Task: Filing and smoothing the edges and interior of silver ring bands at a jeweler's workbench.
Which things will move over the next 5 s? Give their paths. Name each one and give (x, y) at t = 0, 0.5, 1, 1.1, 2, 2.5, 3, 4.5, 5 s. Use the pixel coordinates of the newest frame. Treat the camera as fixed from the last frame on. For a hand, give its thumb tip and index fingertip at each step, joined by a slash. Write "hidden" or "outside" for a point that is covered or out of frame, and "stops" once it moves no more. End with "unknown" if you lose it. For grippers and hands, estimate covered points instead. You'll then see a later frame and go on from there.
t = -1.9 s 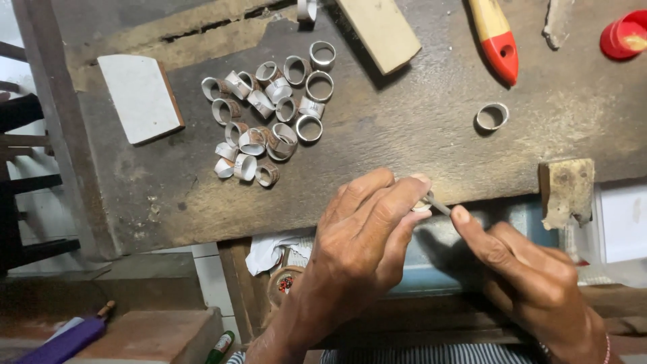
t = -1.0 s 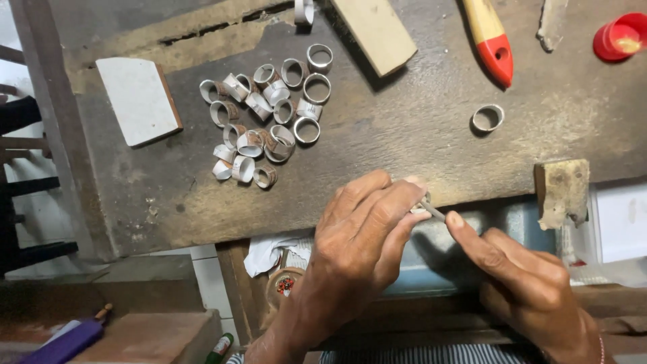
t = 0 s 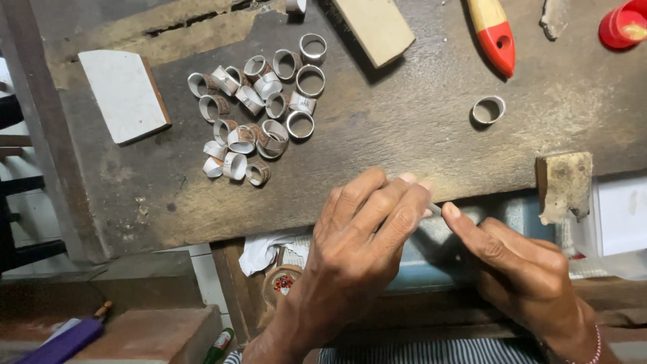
silver ring band: (426, 211) (426, 212) (428, 210) (433, 208) (433, 198) (430, 195) (430, 192) (427, 199) (426, 200)
red-handled metal file: (437, 209) (438, 211) (436, 209) (437, 210) (462, 199) (465, 202) (458, 204) (450, 204) (451, 211)
left hand: (419, 206)/(425, 192) (410, 205)/(422, 194) (430, 207)/(428, 191) (427, 205)/(434, 183) (441, 213)/(439, 207) (431, 216)/(431, 212) (417, 221)/(437, 207) (418, 202)/(427, 180) (419, 205)/(425, 184)
right hand: (470, 251)/(454, 216) (472, 255)/(455, 215) (470, 247)/(452, 211) (477, 246)/(455, 212) (496, 233)/(486, 200) (496, 236)/(490, 202) (500, 235)/(480, 207) (499, 234)/(468, 208) (496, 251)/(467, 219)

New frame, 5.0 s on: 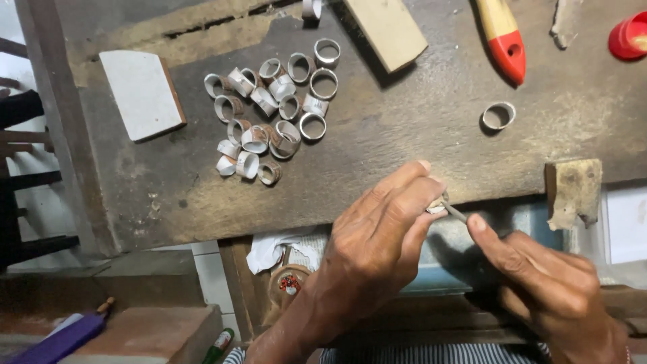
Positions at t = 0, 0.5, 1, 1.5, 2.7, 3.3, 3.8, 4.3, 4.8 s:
silver ring band: (437, 203) (436, 205) (444, 206) (450, 202) (450, 201) (447, 200) stops
red-handled metal file: (459, 215) (457, 217) (471, 204) (456, 217) (450, 215) (445, 211) (453, 217) (451, 215) (475, 217)
left hand: (429, 208)/(436, 187) (430, 206)/(434, 190) (444, 210)/(445, 190) (452, 212)/(447, 185) (449, 207)/(451, 188) (449, 207)/(445, 188) stops
right hand: (503, 257)/(476, 224) (501, 261)/(473, 228) (516, 247)/(496, 214) (515, 254)/(488, 225) (511, 264)/(479, 228) (509, 247)/(471, 219) (516, 256)/(477, 226) (507, 258)/(475, 225) (534, 261)/(496, 227)

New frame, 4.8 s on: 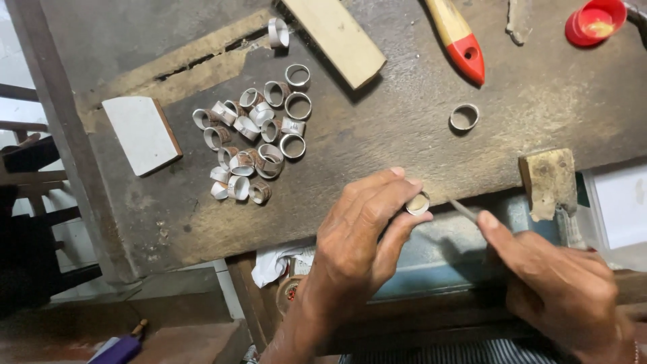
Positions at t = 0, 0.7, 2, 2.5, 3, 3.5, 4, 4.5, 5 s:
silver ring band: (418, 203) (426, 224) (433, 237) (436, 237) (456, 245) (464, 243) (472, 246) (471, 250) (474, 252)
red-handled metal file: (469, 214) (468, 196) (460, 201) (463, 213) (594, 73) (561, 109) stops
white square plastic tray: (620, 206) (620, 206) (620, 206) (620, 206) (620, 206) (620, 206) (641, 194) outside outside
left hand: (425, 212)/(414, 190) (426, 243)/(423, 223) (444, 264)/(435, 224) (445, 259)/(439, 222) (468, 257)/(464, 229) (483, 251)/(461, 252) (493, 256)/(469, 252) (492, 257)/(470, 258) (495, 260)/(474, 265)
right hand: (529, 253)/(485, 224) (488, 239)/(480, 205) (477, 239)/(476, 206) (492, 241)/(487, 210) (602, 101)/outside outside outside outside outside

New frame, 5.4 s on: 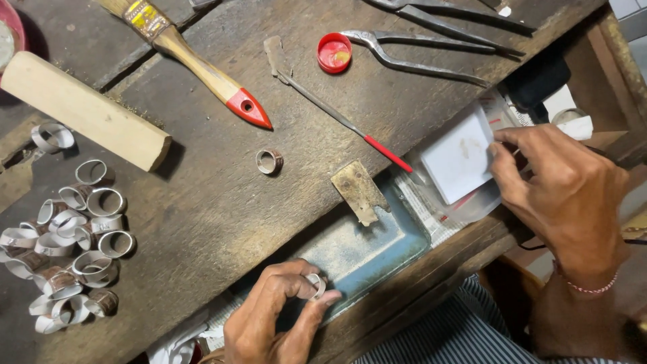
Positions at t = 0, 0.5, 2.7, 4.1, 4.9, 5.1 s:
silver ring band: (315, 286) (318, 285) (300, 288) (309, 258) stops
white square plastic tray: (461, 156) (443, 162) stops
polished silver ring band: hidden hidden (437, 220) (330, 256) stops
left hand: (341, 291)/(314, 298) (346, 294)/(314, 301) (304, 310)/(304, 291) (315, 278)/(312, 267) (318, 274)/(315, 260) (319, 273)/(318, 260)
right hand: (495, 141)/(507, 137) (486, 166)/(492, 160) (457, 221)/(442, 199) (337, 270)/(326, 244) (336, 260)/(327, 243) (337, 259)/(325, 241)

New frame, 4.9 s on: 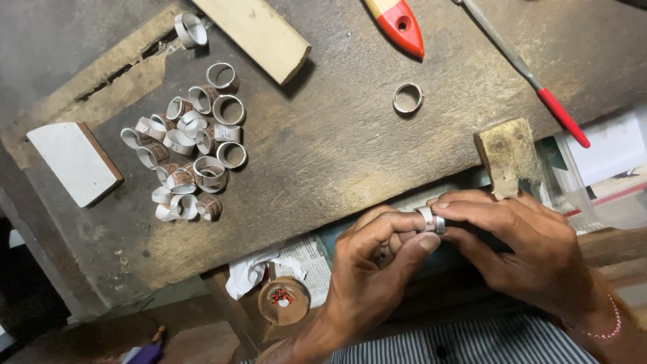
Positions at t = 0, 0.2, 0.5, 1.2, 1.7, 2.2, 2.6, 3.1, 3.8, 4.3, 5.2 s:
silver ring band: (426, 219) (427, 220) (428, 221) (428, 223) (428, 222) (435, 231) (438, 239) (436, 237) (428, 226) stops
polished silver ring band: (439, 222) (439, 222) (440, 222) (438, 224) (439, 222) (459, 234) (459, 243) (454, 241) (452, 230) (457, 230) (485, 249)
left hand: (431, 240)/(429, 224) (432, 239)/(433, 225) (434, 239)/(433, 228) (432, 245)/(433, 232) (429, 245)/(433, 232) (432, 249)/(431, 240) (441, 258)/(431, 220) (433, 252)/(442, 213) (418, 235)/(431, 207) (410, 232)/(425, 215) (409, 228)/(419, 216)
right hand: (448, 231)/(444, 210) (448, 229)/(442, 207) (449, 231)/(442, 207) (450, 228)/(441, 212) (446, 233)/(440, 209) (465, 238)/(462, 213) (465, 249)/(458, 227) (458, 252)/(450, 226) (464, 237)/(446, 217) (467, 235)/(449, 211) (485, 263)/(473, 232)

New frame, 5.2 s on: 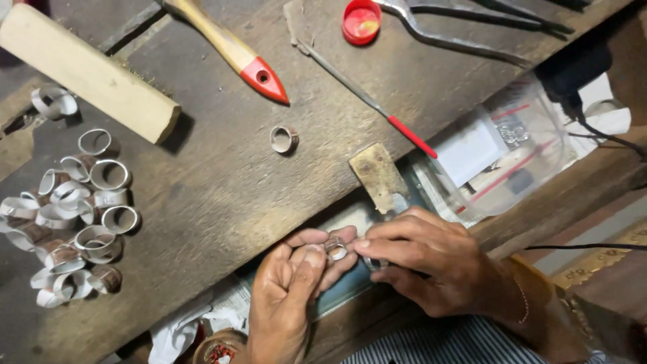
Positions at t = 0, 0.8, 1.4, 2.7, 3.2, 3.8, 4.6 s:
silver ring band: (336, 249) (348, 264) (324, 268) (284, 297) (264, 303) (250, 303) (262, 293)
red-handled metal file: (368, 99) (368, 99) (373, 84) (381, 137) (396, 145) (409, 159) (400, 152)
polished silver ring band: (375, 261) (473, 151) stops
left hand: (316, 254)/(327, 240) (337, 270)/(351, 254) (334, 288)/(330, 252) (304, 321)/(286, 272) (288, 329)/(260, 283) (271, 330)/(243, 286) (279, 318)/(253, 277)
right hand: (380, 273)/(364, 247) (500, 156)/(490, 142) (424, 107)/(400, 93) (439, 155)/(405, 136) (440, 173)/(419, 143) (436, 176)/(425, 150) (422, 177)/(417, 149)

